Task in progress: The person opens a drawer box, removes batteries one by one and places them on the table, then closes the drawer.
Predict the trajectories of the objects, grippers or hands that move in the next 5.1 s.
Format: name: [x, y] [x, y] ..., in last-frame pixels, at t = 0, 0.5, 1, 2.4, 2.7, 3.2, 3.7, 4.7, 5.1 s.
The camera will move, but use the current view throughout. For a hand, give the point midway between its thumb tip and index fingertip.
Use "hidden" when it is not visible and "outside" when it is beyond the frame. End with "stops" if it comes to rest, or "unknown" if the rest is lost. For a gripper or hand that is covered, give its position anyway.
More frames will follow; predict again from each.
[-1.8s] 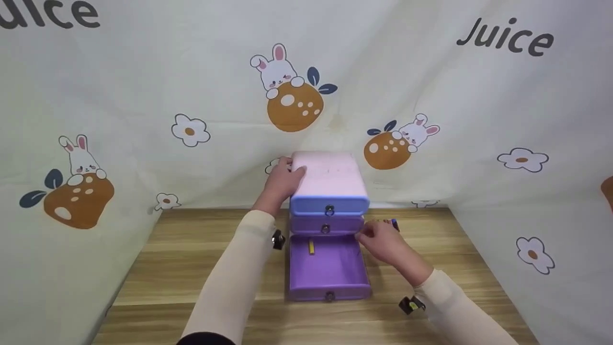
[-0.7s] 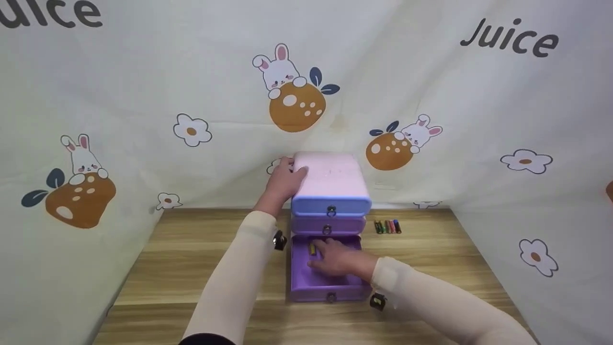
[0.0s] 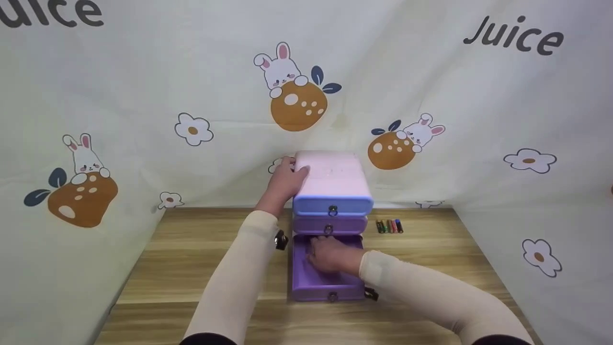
right hand: [306, 250] [308, 256] [314, 262] [327, 276] [326, 275] [331, 268] [340, 262] [364, 245] [374, 238]

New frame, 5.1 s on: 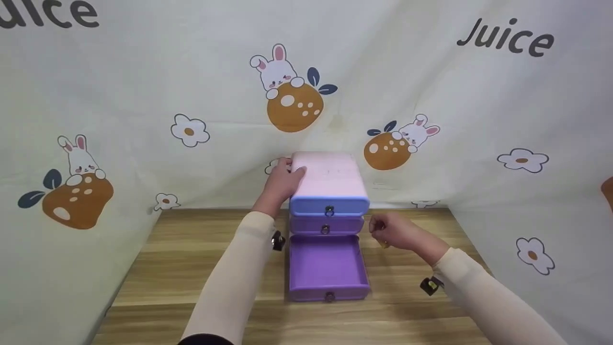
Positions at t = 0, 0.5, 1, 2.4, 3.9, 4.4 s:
yellow battery: [384, 242] [391, 237] [396, 233] [401, 224] hidden hidden
right hand: [370, 238] [378, 232] [383, 227] [398, 221] stops

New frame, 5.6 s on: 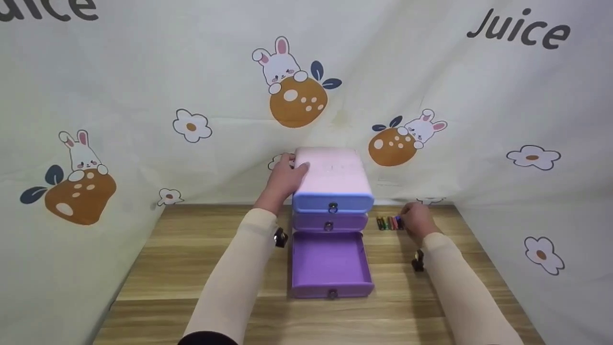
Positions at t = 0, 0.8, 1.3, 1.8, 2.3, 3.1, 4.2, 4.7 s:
right hand: [398, 220] [400, 218] [379, 230] [341, 288] [330, 315] [332, 308] stops

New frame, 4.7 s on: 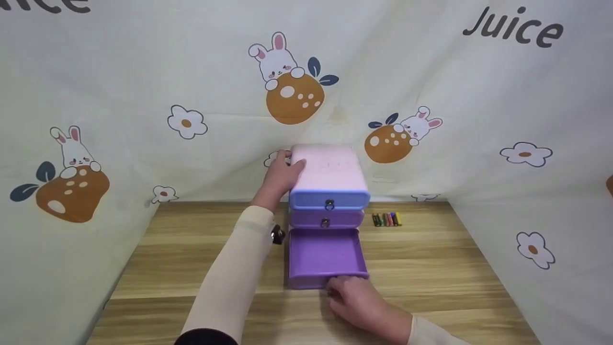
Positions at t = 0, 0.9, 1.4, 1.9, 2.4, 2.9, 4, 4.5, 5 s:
purple plastic drawer: [328, 256] [327, 250] [326, 248] [327, 245] [325, 243] [326, 240] [325, 236] stops
right hand: [327, 301] [325, 290] [323, 287] [326, 283] [324, 280] [324, 274] [322, 268] [321, 265] [320, 262]

